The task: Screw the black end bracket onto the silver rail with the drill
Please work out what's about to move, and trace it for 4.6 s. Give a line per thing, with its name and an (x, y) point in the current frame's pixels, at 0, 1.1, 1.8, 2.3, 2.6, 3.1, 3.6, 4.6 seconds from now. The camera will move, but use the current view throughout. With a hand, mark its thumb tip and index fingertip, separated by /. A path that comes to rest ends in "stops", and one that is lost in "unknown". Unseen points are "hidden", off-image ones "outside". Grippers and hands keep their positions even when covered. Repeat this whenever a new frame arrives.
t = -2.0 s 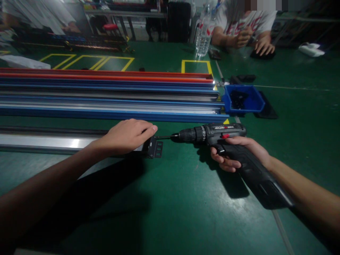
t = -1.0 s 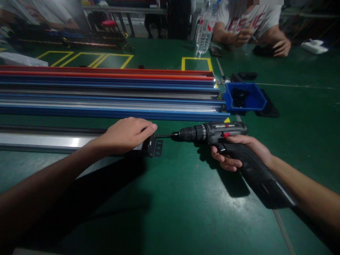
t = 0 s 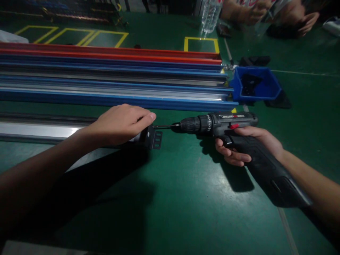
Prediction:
silver rail with black end bracket: (53, 130) (38, 129) (26, 129) (21, 130) (20, 130) (21, 130) (22, 130) (38, 130)

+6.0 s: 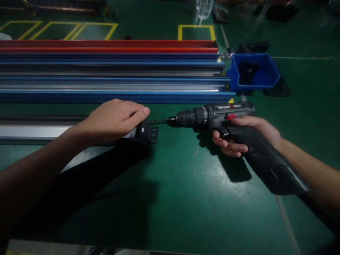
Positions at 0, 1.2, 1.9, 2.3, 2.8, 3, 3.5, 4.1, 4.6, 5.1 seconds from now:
silver rail with black end bracket: (48, 131) (53, 130) (27, 129) (27, 129) (27, 130) (25, 130) (26, 130) (29, 131) (40, 131) (45, 131)
left hand: (148, 112)/(141, 124) (148, 112)/(141, 124) (149, 112)/(145, 122) (149, 112)/(144, 123) (149, 112)/(145, 122) (149, 112)/(145, 122) (149, 112)/(147, 120) (149, 111)/(146, 120) (148, 112)/(145, 121) (148, 112)/(144, 122)

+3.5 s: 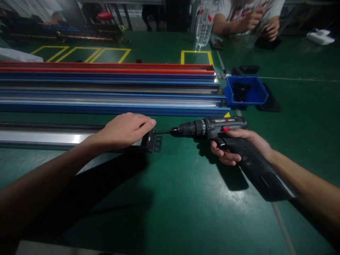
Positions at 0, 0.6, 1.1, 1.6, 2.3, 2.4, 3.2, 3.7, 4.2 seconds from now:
silver rail with black end bracket: (57, 137) (60, 137) (68, 138) (72, 138) (74, 137) (73, 137) (67, 137) (54, 137) (37, 137)

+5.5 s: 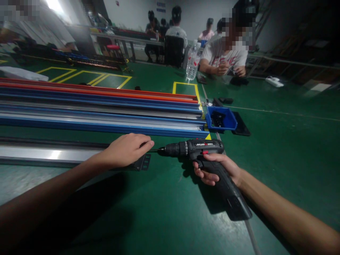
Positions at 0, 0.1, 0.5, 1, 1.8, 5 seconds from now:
black cordless drill: (209, 158) (209, 157) (209, 159) (208, 160) (208, 161) (243, 198)
silver rail with black end bracket: (53, 154) (52, 154) (48, 154) (34, 152) (35, 151) (30, 161)
left hand: (155, 143)/(148, 150) (154, 143)/(148, 151) (153, 139)/(148, 150) (148, 134)/(143, 148) (148, 136)/(142, 149) (115, 171)/(112, 150)

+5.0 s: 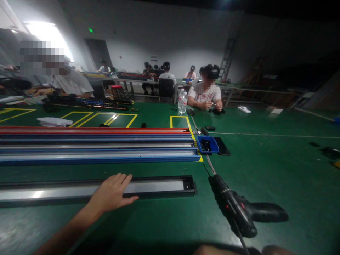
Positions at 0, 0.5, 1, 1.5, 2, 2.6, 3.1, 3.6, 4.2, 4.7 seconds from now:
silver rail with black end bracket: (74, 192) (67, 191) (64, 196) (78, 207) (82, 209) (96, 208) stops
blue-edged silver rail: (90, 155) (90, 155) (90, 155) (90, 155) (90, 155) (89, 158) (93, 158) (94, 160) (97, 163) (99, 169)
left hand: (136, 194)/(132, 177) (137, 195)/(130, 178) (141, 198)/(136, 179) (152, 209)/(145, 186) (156, 212)/(147, 188) (112, 162)/(111, 158) (112, 161)/(110, 158) (111, 163)/(108, 162) (107, 167)/(106, 167) (102, 172)/(102, 173)

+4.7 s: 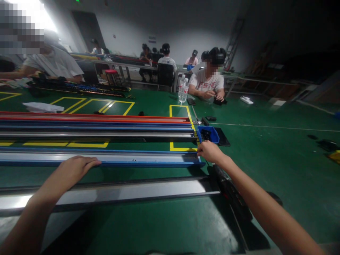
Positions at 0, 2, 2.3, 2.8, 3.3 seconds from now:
blue-edged silver rail: (96, 158) (95, 173) stops
black-edged silver rail: (96, 135) (96, 135) (96, 135) (85, 135) (88, 138)
left hand: (99, 161)/(99, 162) (96, 154)/(97, 154) (116, 136)/(116, 134) (114, 138)/(114, 137) (114, 139)/(114, 139)
right hand: (200, 154)/(198, 155) (194, 149)/(200, 152) (181, 131)/(181, 126) (180, 134)/(180, 130) (181, 134)/(181, 130)

